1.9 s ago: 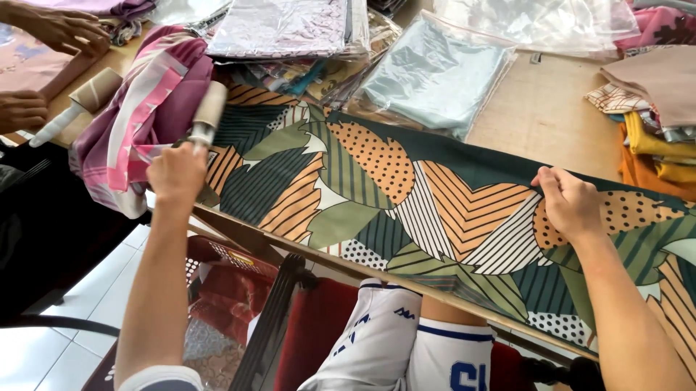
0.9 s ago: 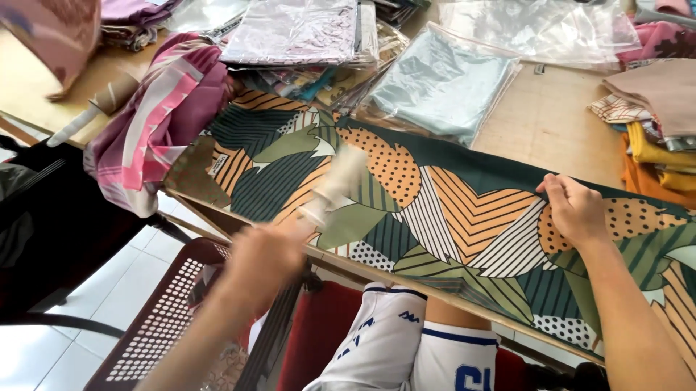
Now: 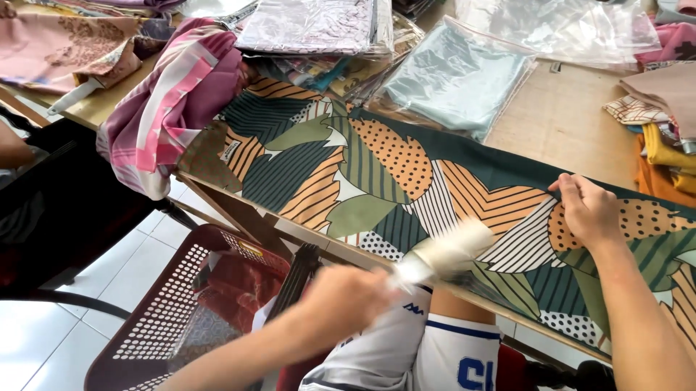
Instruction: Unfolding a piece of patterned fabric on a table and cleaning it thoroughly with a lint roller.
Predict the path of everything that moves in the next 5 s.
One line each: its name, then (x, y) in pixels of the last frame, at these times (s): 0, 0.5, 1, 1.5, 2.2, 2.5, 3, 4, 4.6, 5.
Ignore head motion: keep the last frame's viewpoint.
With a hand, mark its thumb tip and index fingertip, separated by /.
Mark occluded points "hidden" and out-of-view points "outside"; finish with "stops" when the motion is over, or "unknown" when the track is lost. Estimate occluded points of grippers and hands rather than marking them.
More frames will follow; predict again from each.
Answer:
white-handled lint roller: (422, 262) (199, 162) (346, 173) (382, 176) (279, 139) (462, 184) (340, 141) (297, 135) (480, 219) (254, 151)
left hand: (382, 288)/(370, 290) (213, 184)/(200, 202) (330, 200)/(322, 216) (362, 204)/(350, 211) (276, 159)/(265, 171) (439, 214)/(421, 213) (334, 157)/(322, 166) (292, 159)/(278, 162) (473, 241)/(456, 241) (261, 171)/(246, 182)
right hand: (568, 176)/(554, 193) (562, 174)/(551, 193) (567, 175)/(553, 193) (563, 177)/(553, 195) (558, 177)/(551, 184) (568, 175)/(555, 150) (586, 166)/(565, 153) (580, 167)/(557, 155) (605, 180)/(531, 175) (609, 167)/(552, 162)

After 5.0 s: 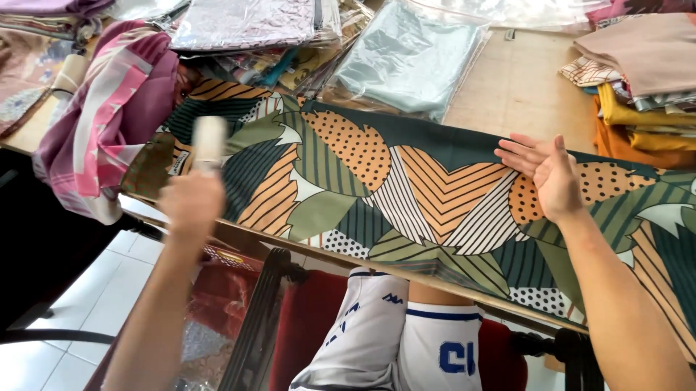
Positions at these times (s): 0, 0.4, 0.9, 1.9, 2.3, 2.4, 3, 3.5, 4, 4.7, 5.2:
white-handled lint roller: (206, 161) (362, 182) (294, 200) (284, 214) (223, 198) (322, 213) (231, 204) (306, 198) (156, 177) (475, 251) outside
left hand: (216, 181)/(203, 194) (344, 217)/(340, 226) (284, 224)/(277, 236) (273, 236)/(269, 254) (225, 218)/(226, 230) (309, 238)/(305, 250) (229, 217)/(228, 239) (295, 216)/(282, 235) (166, 184)/(155, 205) (413, 191)/(412, 190) (418, 175)/(422, 143)
right hand: (561, 137)/(510, 137) (525, 165)/(482, 146) (547, 149)/(499, 137) (560, 146)/(505, 150) (546, 146)/(497, 148) (540, 152)/(488, 152) (563, 142)/(498, 153) (561, 142)/(510, 149) (518, 152)/(498, 158) (469, 296)/(481, 294) outside

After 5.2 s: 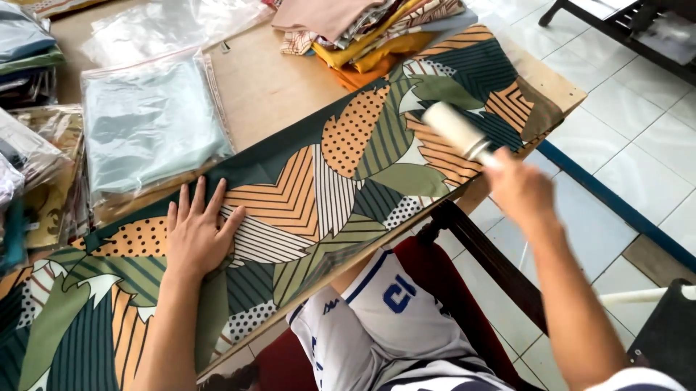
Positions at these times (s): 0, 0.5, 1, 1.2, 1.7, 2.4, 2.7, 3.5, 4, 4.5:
white-handled lint roller: (471, 143) (483, 114) (362, 161) (455, 99) (379, 132) (483, 68) (454, 85) (522, 87) (535, 100) (568, 109)
left hand: (245, 209)/(225, 181) (246, 207)/(218, 172) (276, 216)/(251, 175) (285, 218)/(260, 181) (284, 214)/(250, 163) (283, 212)/(254, 177) stops
right hand: (490, 170)/(498, 166) (506, 142)/(510, 138) (386, 178)/(392, 166) (468, 118)/(477, 109) (402, 149)/(413, 144) (489, 91)/(499, 84) (470, 107)/(482, 105) (529, 104)/(540, 101) (544, 120)/(556, 118) (578, 134)/(588, 135)

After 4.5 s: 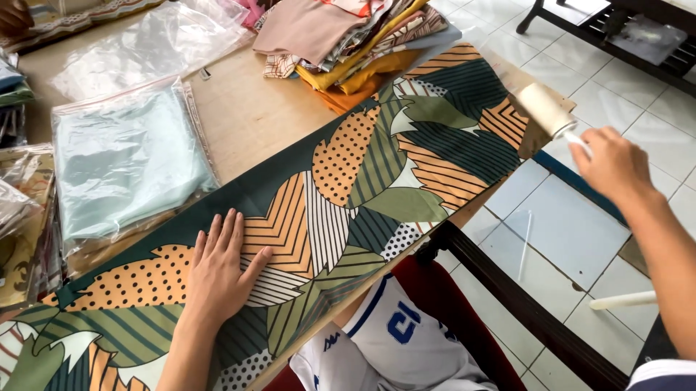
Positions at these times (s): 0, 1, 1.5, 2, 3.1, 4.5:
white-handled lint roller: (559, 123) (433, 209) (578, 119) (310, 296) (287, 331) (193, 344)
left hand: (269, 249)/(239, 212) (266, 247)/(237, 213) (262, 245)/(237, 211) (215, 244)/(214, 222) (300, 360)/(303, 361) outside
right hand: (572, 148)/(582, 148) (466, 229)/(469, 222) (579, 141)/(592, 144) (340, 311)/(340, 301) (330, 385)/(306, 343) (366, 298)/(360, 296)

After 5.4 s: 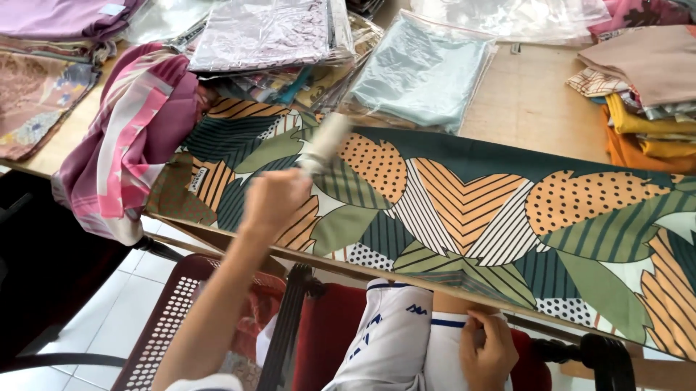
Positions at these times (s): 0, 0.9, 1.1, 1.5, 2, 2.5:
white-handled lint roller: (315, 159) (412, 75) stops
left hand: (304, 178)/(295, 190) (405, 92)/(383, 71) (347, 132)/(337, 115) (321, 128)/(319, 118) (281, 125)/(280, 116) (230, 123)/(241, 115)
right hand: (473, 317)/(471, 312) (468, 325)/(466, 319) (468, 346)/(458, 339) (530, 154)/(539, 145) (682, 194)/(674, 188) outside

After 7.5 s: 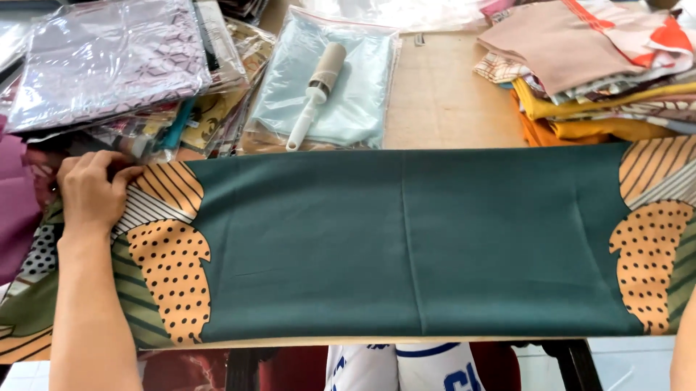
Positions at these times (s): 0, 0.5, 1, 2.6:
white-handled lint roller: (318, 92) (318, 92) (318, 92) (656, 197)
green and orange leaf-patterned fabric: (409, 243) (420, 248) (427, 252) (402, 240)
left hand: (137, 164)/(126, 161) (104, 140)/(103, 151) (131, 142)/(114, 150) (170, 145)/(145, 138)

